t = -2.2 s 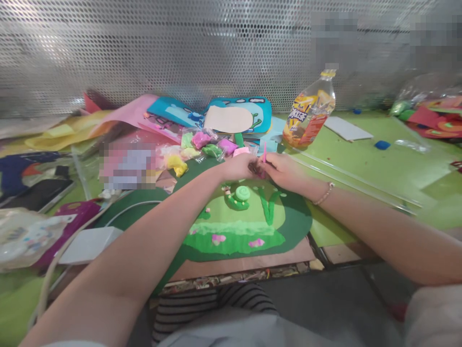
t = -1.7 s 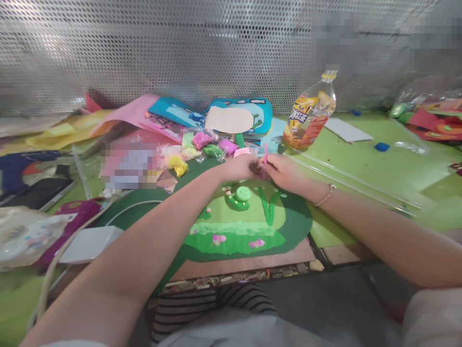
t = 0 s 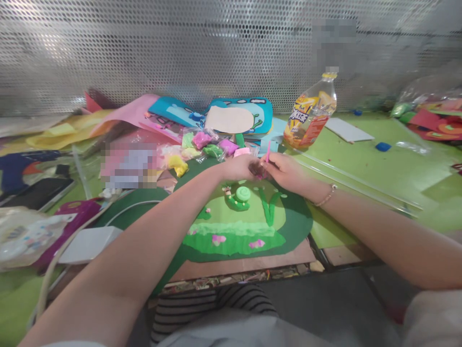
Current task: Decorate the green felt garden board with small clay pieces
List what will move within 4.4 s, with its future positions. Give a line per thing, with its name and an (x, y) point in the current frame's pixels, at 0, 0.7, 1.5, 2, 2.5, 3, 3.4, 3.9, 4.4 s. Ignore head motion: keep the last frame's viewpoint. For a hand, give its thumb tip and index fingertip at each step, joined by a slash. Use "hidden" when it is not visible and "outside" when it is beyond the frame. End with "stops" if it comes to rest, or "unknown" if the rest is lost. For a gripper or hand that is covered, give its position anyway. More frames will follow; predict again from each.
pink clay sculpting tool: (268, 157) (265, 161) (263, 160) (272, 153) (270, 156) (266, 162) stops

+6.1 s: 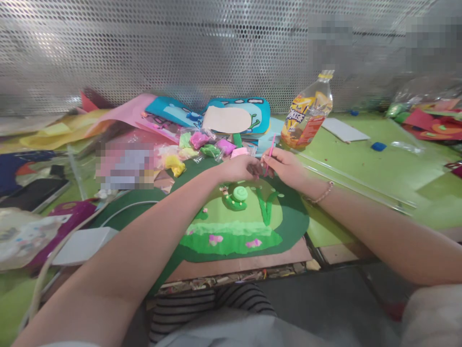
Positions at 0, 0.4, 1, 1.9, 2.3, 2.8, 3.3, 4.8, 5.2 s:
pink clay sculpting tool: (270, 154) (266, 158) (264, 162) (264, 161) (263, 162) (262, 162) (261, 160) (273, 161) (273, 163)
left hand: (257, 183)/(262, 177) (256, 182)/(260, 176) (254, 181)/(260, 176) (256, 183)/(261, 176) (255, 182)/(260, 177) (256, 183)/(261, 177) (256, 183)/(258, 177) (254, 177)/(259, 167) (254, 177)/(260, 168)
right hand: (263, 158)/(263, 165) (259, 164)/(260, 171) (259, 165)/(261, 173) (259, 166)/(260, 173) (257, 166)/(258, 174) (256, 166)/(258, 174) (256, 165)/(257, 172) (266, 165)/(266, 165) (267, 167)/(265, 167)

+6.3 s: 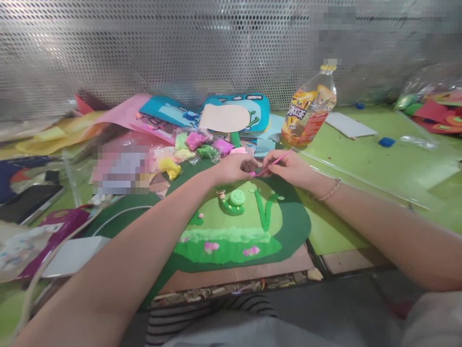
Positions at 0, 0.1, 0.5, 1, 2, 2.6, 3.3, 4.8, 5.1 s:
small pink clay piece: (252, 174) (252, 175) (252, 175) (257, 178) (259, 182) stops
left hand: (254, 178)/(259, 169) (254, 178)/(259, 170) (255, 179)/(260, 171) (258, 180)/(263, 171) (257, 187)/(262, 182) (256, 185)/(262, 182) (259, 186)/(263, 182) (257, 186)/(261, 180) (256, 186)/(259, 181)
right hand: (268, 169)/(264, 169) (267, 170)/(263, 170) (268, 172)/(263, 173) (267, 160)/(266, 161) (260, 169)/(260, 171) stops

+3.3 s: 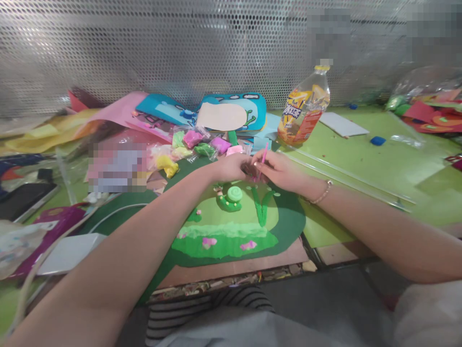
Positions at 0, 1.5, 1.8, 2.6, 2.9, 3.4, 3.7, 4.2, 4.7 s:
pink clay sculpting tool: (262, 162) (262, 163) (262, 162) (262, 162) (269, 156) (273, 151) stops
small pink clay piece: (256, 179) (255, 179) (255, 179) (254, 179) (253, 179) (253, 170) stops
left hand: (255, 183)/(260, 179) (253, 183)/(257, 177) (253, 183)/(256, 178) (254, 184)/(256, 179) (255, 184)/(258, 177) (255, 176)/(257, 170) stops
right hand: (255, 166)/(254, 167) (255, 166)/(254, 167) (256, 164)/(252, 166) (257, 164)/(253, 164) (261, 157)/(258, 156) (263, 151)/(263, 151) stops

